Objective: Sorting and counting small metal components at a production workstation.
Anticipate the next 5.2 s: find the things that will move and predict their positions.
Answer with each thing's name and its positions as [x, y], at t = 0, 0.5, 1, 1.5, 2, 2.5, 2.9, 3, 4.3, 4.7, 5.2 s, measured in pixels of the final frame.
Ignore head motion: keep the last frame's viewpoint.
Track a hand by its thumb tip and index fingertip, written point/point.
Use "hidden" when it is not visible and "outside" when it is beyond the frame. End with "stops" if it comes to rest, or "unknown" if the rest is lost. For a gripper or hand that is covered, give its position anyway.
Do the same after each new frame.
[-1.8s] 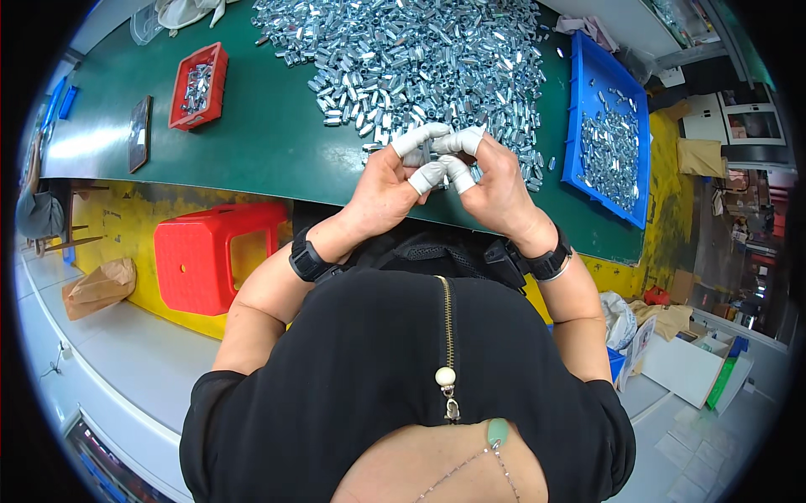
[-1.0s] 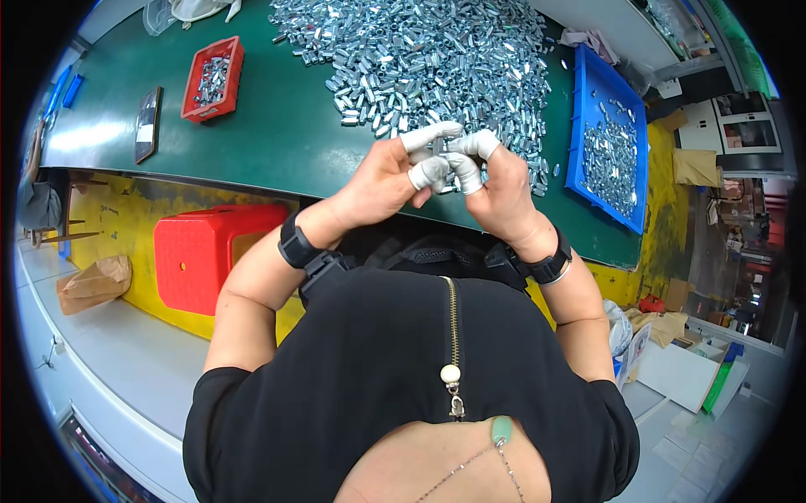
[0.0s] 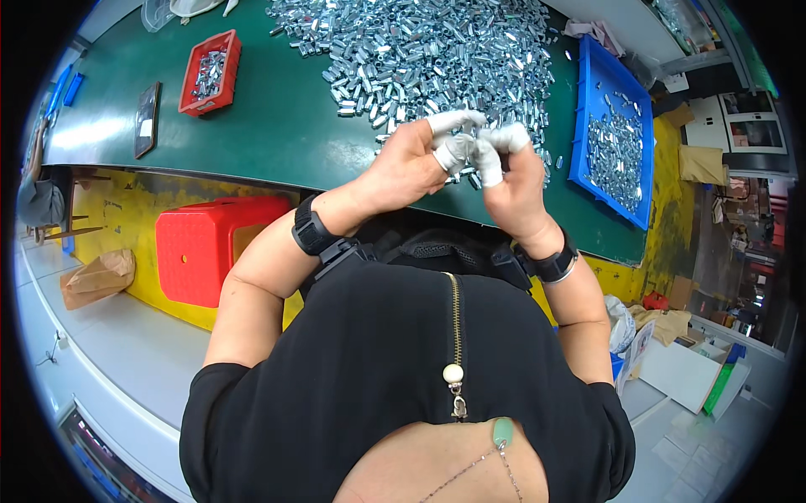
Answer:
small steel ring gauge: [463, 133] [394, 115] [404, 124] [425, 145] [478, 144] [461, 146] [434, 133] [429, 132] [475, 151] [388, 120] [410, 133]
silver hex standoff: hidden hidden hidden [522, 124] [492, 143] [477, 146] [443, 127] [438, 125] [481, 148] hidden hidden
left hand: [472, 144]/[479, 118] [408, 123]/[413, 104] [416, 135]/[419, 113] [441, 151]/[442, 130] [479, 136]/[493, 144] [478, 162]/[484, 121] [443, 151]/[445, 104] [439, 150]/[441, 103] [486, 163]/[495, 136] [395, 119]/[398, 105] [396, 128]/[402, 113]
right hand: [481, 143]/[479, 139] [570, 135]/[574, 122] [506, 122]/[507, 110] [510, 124]/[509, 114] [503, 150]/[496, 136] [490, 152]/[486, 144] [448, 121]/[449, 119] [444, 120]/[444, 122] [483, 155]/[482, 156] [595, 157]/[597, 152] [539, 142]/[532, 128]

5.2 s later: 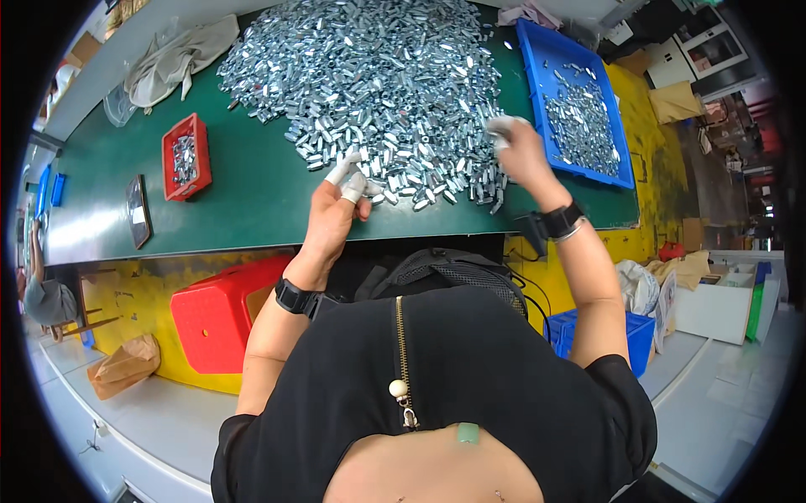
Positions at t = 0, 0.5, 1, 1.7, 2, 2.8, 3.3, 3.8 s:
small steel ring gauge: [372, 173] [396, 181] [422, 172] [393, 168] [381, 171] [388, 162] stops
silver hex standoff: [492, 132] [411, 178] [440, 174] [407, 166] [390, 167] hidden hidden hidden
silver hex standoff: hidden hidden hidden hidden hidden hidden [434, 137] [401, 159]
left hand: [358, 173]/[360, 157] [410, 187]/[410, 163] [433, 187]/[429, 151] [403, 180]/[404, 150] [390, 181]/[390, 152] [398, 164]/[397, 147] [386, 166]/[391, 153] [402, 169]/[405, 144]
right hand: [496, 140]/[486, 129] [427, 185]/[415, 179] [451, 175]/[445, 162] [416, 173]/[411, 168] [394, 170]/[391, 169] [554, 134]/[554, 124] [449, 140]/[439, 126] [409, 161]/[403, 151]

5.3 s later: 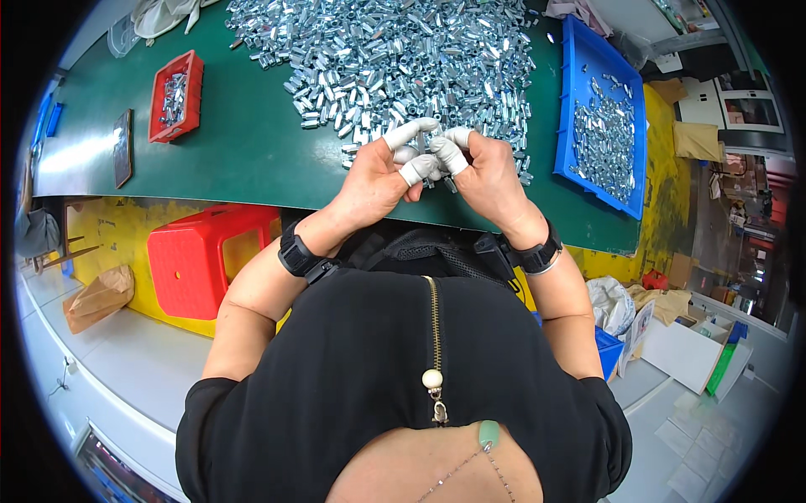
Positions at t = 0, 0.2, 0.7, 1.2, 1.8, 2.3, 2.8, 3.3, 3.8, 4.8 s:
small steel ring gauge: [422, 143] [424, 142] [425, 143] [424, 145] [422, 148] [427, 147] [426, 150] [422, 151] [417, 159] [443, 148]
silver hex standoff: [431, 141] [432, 140] [433, 140] [432, 140] [429, 144] [443, 152] [438, 151] [435, 153] [428, 156] [453, 144]
right hand: [438, 145]/[435, 143] [440, 144]/[437, 143] [439, 142]/[437, 145] [435, 143]/[434, 144] [434, 146]/[435, 147] [442, 160]/[442, 145] [441, 163]/[440, 150] [446, 163]/[444, 150] [435, 165]/[435, 154] [459, 146]/[456, 148]

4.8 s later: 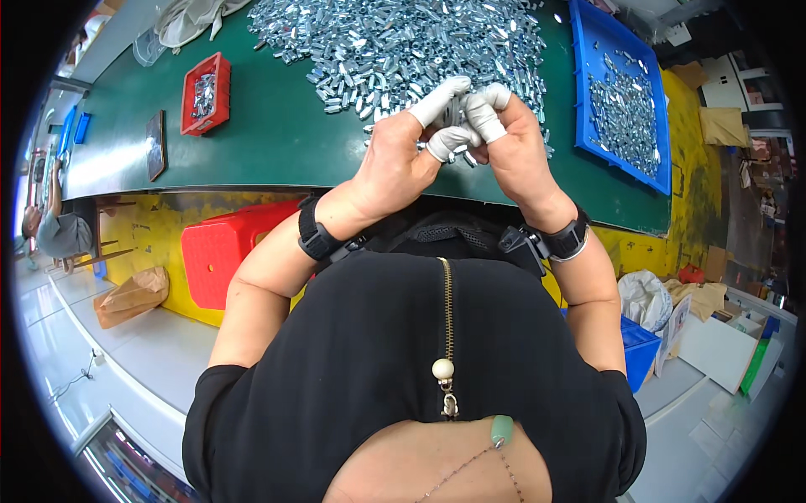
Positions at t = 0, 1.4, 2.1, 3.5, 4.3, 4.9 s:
small steel ring gauge: [453, 112] [373, 125] [422, 132] [401, 101] [425, 115] [428, 116]
silver hex standoff: hidden [536, 112] [440, 127] [410, 98] [443, 107] [435, 110]
left hand: [464, 132]/[462, 84] [382, 131]/[381, 115] [415, 129]/[439, 143] [411, 115]/[416, 81] [445, 132]/[452, 88] [434, 129]/[449, 102]
right hand: [469, 110]/[467, 113] [534, 118]/[537, 108] [442, 137]/[445, 128] [417, 99]/[410, 91] [444, 103]/[447, 120] [436, 113]/[438, 107]

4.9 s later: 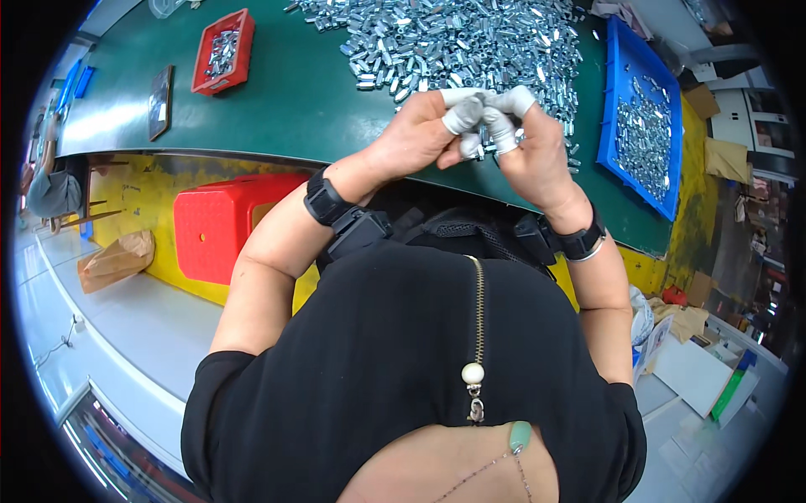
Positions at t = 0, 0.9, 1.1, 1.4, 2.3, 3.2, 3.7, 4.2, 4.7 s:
small steel ring gauge: [479, 111] hidden hidden hidden [462, 97] [484, 101] [486, 102] [448, 97] [441, 100]
silver hex standoff: hidden hidden hidden [534, 116] [473, 100] [493, 100] [496, 105] [458, 96] [452, 101]
left hand: [485, 125]/[499, 100] [404, 92]/[411, 89] [438, 94]/[446, 88] [428, 89]/[437, 83] [466, 98]/[485, 94] [495, 114]/[501, 96] [496, 122]/[503, 94] [462, 118]/[468, 77] [456, 125]/[459, 86]
right hand: [489, 109]/[491, 104] [604, 145]/[610, 131] [535, 152]/[539, 136] [534, 124]/[537, 112] [486, 105]/[480, 92] [500, 103]/[497, 100] [507, 110]/[505, 99] [464, 95]/[466, 94] [463, 108]/[457, 107]

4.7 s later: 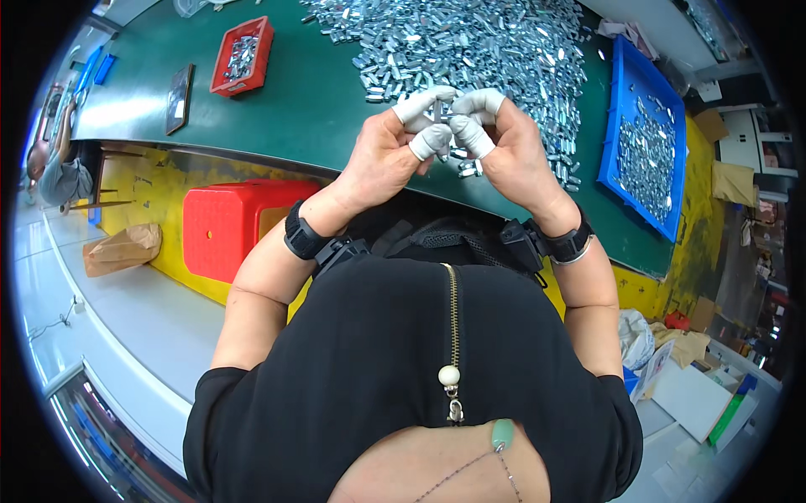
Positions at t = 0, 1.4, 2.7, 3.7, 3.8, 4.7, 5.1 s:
small steel ring gauge: [438, 112] hidden [486, 147] [481, 137] [493, 144] [519, 133] [376, 78]
silver hex standoff: hidden [569, 189] [506, 153] [495, 133] [507, 140] [531, 133] hidden
left hand: [451, 135]/[456, 99] [407, 96]/[414, 85] [495, 161]/[504, 141] [490, 160]/[505, 113] [498, 165]/[514, 117] [527, 145]/[541, 109] [393, 79]/[395, 66]
right hand: [459, 120]/[454, 119] [572, 197]/[579, 192] [513, 168]/[512, 150] [496, 139]/[493, 155] [506, 143]/[504, 161] [533, 124]/[526, 131] [608, 150]/[612, 141]

